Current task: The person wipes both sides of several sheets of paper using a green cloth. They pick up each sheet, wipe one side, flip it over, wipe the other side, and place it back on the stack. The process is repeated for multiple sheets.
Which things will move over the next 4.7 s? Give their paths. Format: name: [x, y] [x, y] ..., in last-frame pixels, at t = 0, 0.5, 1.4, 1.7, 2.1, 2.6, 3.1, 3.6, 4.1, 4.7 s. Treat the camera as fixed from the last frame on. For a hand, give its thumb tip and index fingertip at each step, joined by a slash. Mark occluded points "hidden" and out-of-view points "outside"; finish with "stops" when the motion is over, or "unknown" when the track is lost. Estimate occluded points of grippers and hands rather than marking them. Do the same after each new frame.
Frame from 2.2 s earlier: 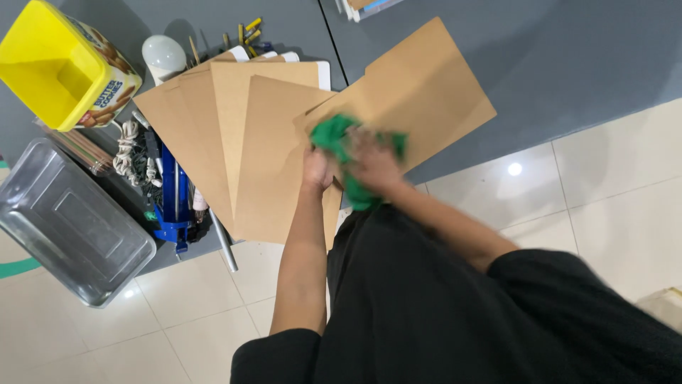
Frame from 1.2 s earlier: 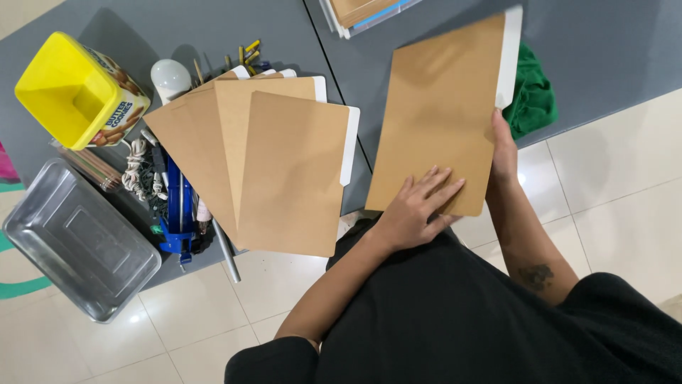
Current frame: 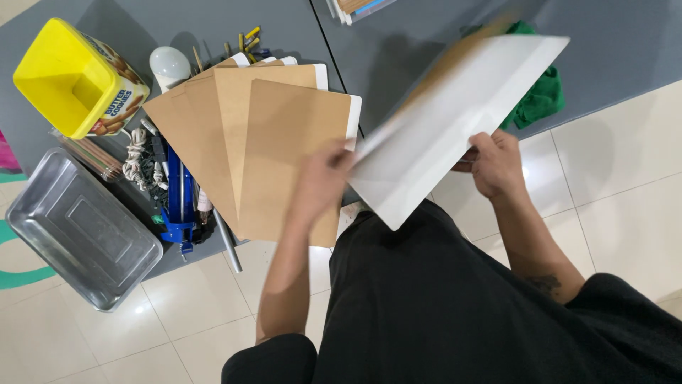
green cloth: [536, 91] [536, 91] [368, 150] [363, 118] [345, 122] [445, 96] [343, 170] [390, 112] [345, 55] [264, 78]
brown paper folder with white inside: [448, 123] [360, 101] [350, 100] [349, 100] [350, 99] [350, 105] [353, 102] [365, 104] [348, 124] [345, 123]
left hand: [351, 154]/[349, 138] [295, 149]/[291, 145] [298, 149]/[295, 141] [296, 149]/[295, 144] [298, 149]/[300, 155] [300, 148]/[300, 159] [299, 149]/[303, 152] [323, 166]/[325, 171] [312, 183]/[315, 183] [314, 188]/[318, 189]
right hand: [473, 136]/[458, 136] [447, 176]/[466, 175] [372, 143]/[362, 129] [350, 121]/[350, 92] [327, 134]/[336, 94] [423, 102]/[443, 69] [330, 183]/[326, 149] [372, 122]/[384, 86] [339, 69]/[342, 39] [273, 93]/[269, 61]

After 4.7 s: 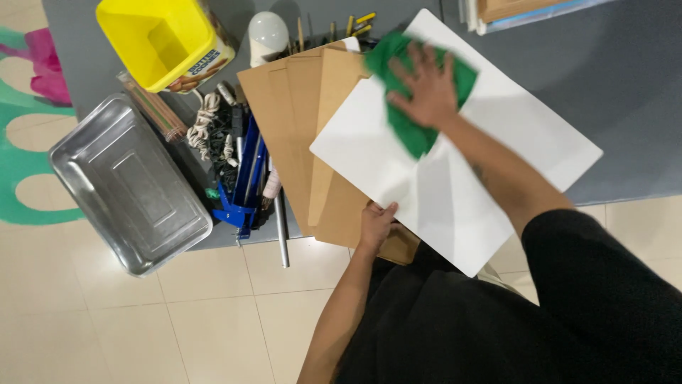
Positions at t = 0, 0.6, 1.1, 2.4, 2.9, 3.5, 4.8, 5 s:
green cloth: [420, 90] [387, 149] [451, 176] [439, 60] [400, 156] [608, 144] [597, 156] [597, 156]
brown paper folder with white inside: [450, 144] [465, 146] [480, 155] [448, 148] [459, 146] [452, 155] [620, 126] [592, 51]
left hand: [396, 203]/[398, 204] [394, 204]/[395, 194] [399, 192]/[401, 192] [389, 197]/[383, 206] [385, 201]/[382, 204] [387, 211]/[386, 208] [479, 201]/[465, 147] [482, 132]/[466, 93]
right hand: [388, 95]/[392, 60] [363, 165]/[359, 130] [426, 180]/[443, 147] [400, 68]/[409, 30] [375, 169]/[377, 136] [595, 131]/[621, 109] [610, 149]/[622, 112] [596, 101]/[606, 74]

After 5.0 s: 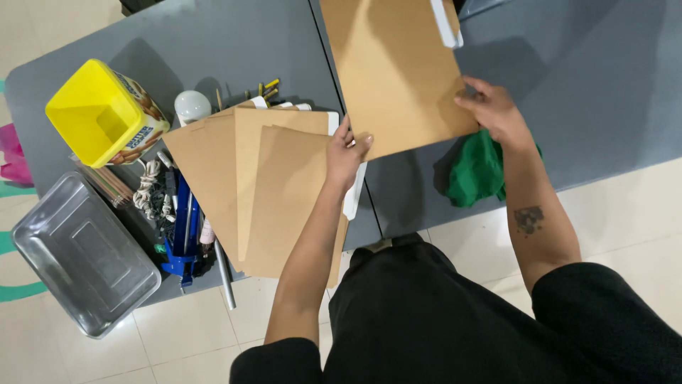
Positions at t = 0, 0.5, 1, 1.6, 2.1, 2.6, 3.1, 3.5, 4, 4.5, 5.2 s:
green cloth: [482, 171] [482, 171] [482, 171] [482, 171] [482, 171] [482, 171] [477, 149] [375, 170] [460, 103] [387, 170] [359, 170]
brown paper folder with white inside: [396, 59] [391, 5] outside [372, 61] stops
brown paper folder with white inside: [296, 201] [296, 201] [296, 201] [286, 191] [268, 192] [321, 179] [401, 165] [417, 162] [407, 162] [418, 158] [415, 154]
left hand: [371, 139]/[355, 111] [377, 103]/[349, 70] [370, 74]/[348, 39] [280, 225]/[232, 208] [268, 245]/[214, 265] [281, 220]/[270, 214] [341, 194]/[335, 181] [345, 196]/[338, 184] [343, 195]/[344, 191] [342, 194]/[344, 192] [338, 191]/[340, 185]
right hand: [458, 101]/[463, 80] [453, 71]/[459, 60] [438, 47]/[442, 40] [328, 164]/[338, 131] [319, 141]/[321, 138] [427, 133]/[446, 108] [498, 152]/[502, 136] [366, 196]/[363, 171] [448, 107]/[457, 88] [377, 195]/[380, 171] [341, 192]/[336, 169]

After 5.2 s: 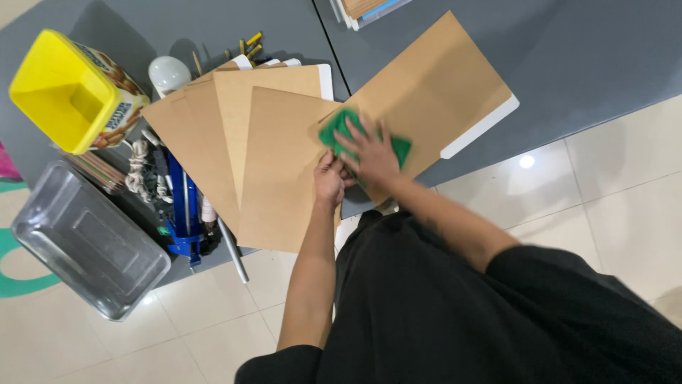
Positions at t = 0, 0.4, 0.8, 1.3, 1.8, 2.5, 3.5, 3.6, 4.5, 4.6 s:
green cloth: [360, 141] [501, 43] [548, 24] [544, 68] [405, 109] [388, 146] [460, 49] [502, 38] [531, 38] [531, 38]
brown paper folder with white inside: [421, 107] [410, 105] [428, 49] [418, 119] [423, 115] [425, 115] [410, 120] [410, 113] [384, 113] [375, 107]
left hand: [340, 155]/[342, 148] [341, 152]/[341, 154] [315, 112]/[334, 88] [350, 159]/[330, 135] [349, 159]/[337, 144] [347, 160]/[339, 142] [340, 158]/[332, 144] [339, 157]/[331, 142] [288, 161]/[298, 144] [298, 158]/[301, 144]
right hand: [343, 157]/[335, 132] [473, 41]/[488, 21] [600, 7]/outside [574, 42]/[581, 54] [379, 127]/[389, 94] [371, 163]/[368, 135] [441, 51]/[453, 27] [471, 33]/[490, 5] [450, 77]/[460, 78] [469, 87]/[470, 90]

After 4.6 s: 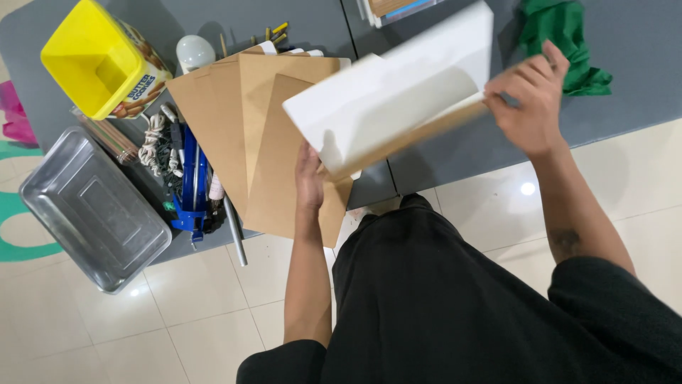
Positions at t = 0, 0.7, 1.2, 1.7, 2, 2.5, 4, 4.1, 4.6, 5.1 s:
green cloth: [563, 48] [563, 48] [509, 74] [394, 129] [471, 86] [472, 111] [351, 124] [374, 78] [341, 152] [441, 99]
brown paper folder with white inside: [394, 107] [393, 102] [393, 105] [397, 91] [396, 93] [393, 86] [427, 120] [427, 121] [427, 122] [424, 126]
left hand: [311, 151]/[315, 138] [321, 149]/[321, 144] [328, 146]/[330, 146] [332, 150]/[335, 146] [333, 149]/[337, 151] [334, 148]/[338, 150] [371, 186]/[374, 192] stops
right hand: [491, 95]/[493, 98] [529, 93]/[534, 75] [513, 86]/[524, 74] [375, 135]/[373, 109] [447, 81]/[469, 55] [448, 110]/[469, 85] [339, 144]/[326, 119] [353, 93]/[350, 65] [331, 164]/[319, 136] [413, 98]/[441, 69]

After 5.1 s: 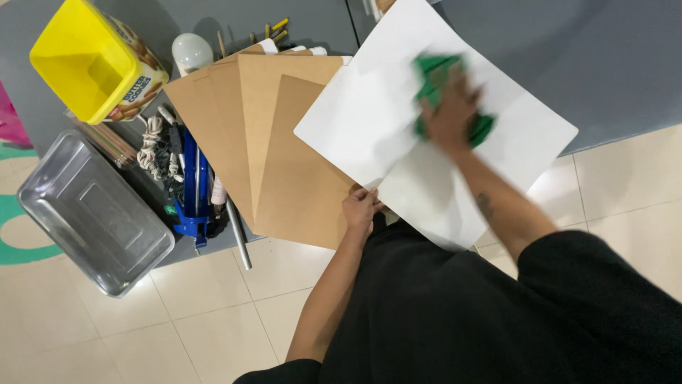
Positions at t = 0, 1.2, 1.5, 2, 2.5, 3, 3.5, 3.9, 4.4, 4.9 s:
green cloth: [450, 98] [587, 67] stops
brown paper folder with white inside: [432, 126] [400, 149] [442, 147] [446, 131] outside outside outside outside stops
brown paper folder with white inside: [300, 179] [300, 179] [300, 179] [300, 179] [300, 179] [300, 179] [300, 179] [315, 153] [327, 153] [434, 131]
left hand: [375, 188]/[378, 192] [363, 225]/[363, 229] [372, 230]/[378, 213] [398, 221]/[389, 195] [392, 74]/[387, 57] [394, 19]/outside [386, 17]/outside [302, 165]/[253, 134] [314, 222]/[278, 244] [365, 175]/[357, 184]
right hand: [421, 98]/[450, 67] [589, 145]/[575, 152] [511, 179]/[476, 183] [497, 187]/[510, 159] [498, 27]/[511, 6] outside outside [364, 125]/[383, 87] [394, 113]/[389, 99] [545, 78]/[596, 33]

